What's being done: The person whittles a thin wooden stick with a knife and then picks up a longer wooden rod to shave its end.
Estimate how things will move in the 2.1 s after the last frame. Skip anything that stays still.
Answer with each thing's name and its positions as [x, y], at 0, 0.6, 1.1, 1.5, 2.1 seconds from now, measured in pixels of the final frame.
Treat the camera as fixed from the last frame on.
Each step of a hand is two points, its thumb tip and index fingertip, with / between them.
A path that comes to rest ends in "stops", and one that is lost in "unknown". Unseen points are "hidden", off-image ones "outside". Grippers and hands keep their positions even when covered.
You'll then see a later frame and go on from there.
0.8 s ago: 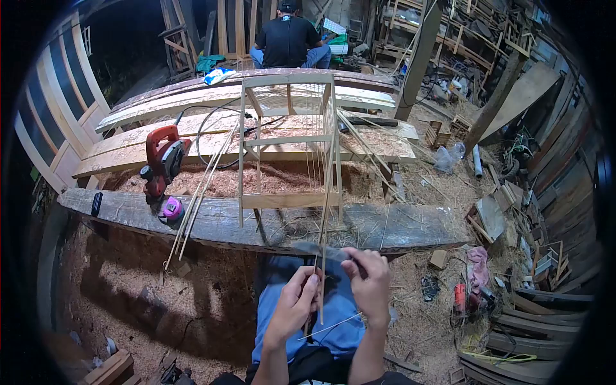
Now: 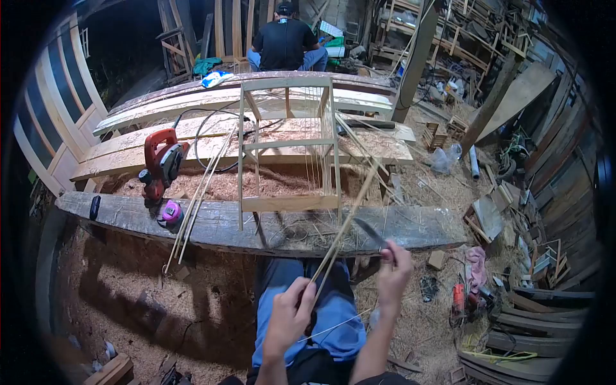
knife with a broad steel blade: [376, 237] [352, 254] [342, 257] [364, 246] [306, 271]
pair of thin wooden sticks: [342, 232] [323, 218] [352, 232] [345, 245] [318, 246]
left hand: [315, 282]/[314, 285] [308, 269]/[317, 273] [315, 276]/[322, 281] [296, 287]/[300, 291] [301, 271]/[308, 276]
right hand: [383, 247]/[388, 241] [356, 260]/[362, 250] [347, 264]/[353, 253] [366, 254]/[374, 247] [315, 278]/[320, 262]

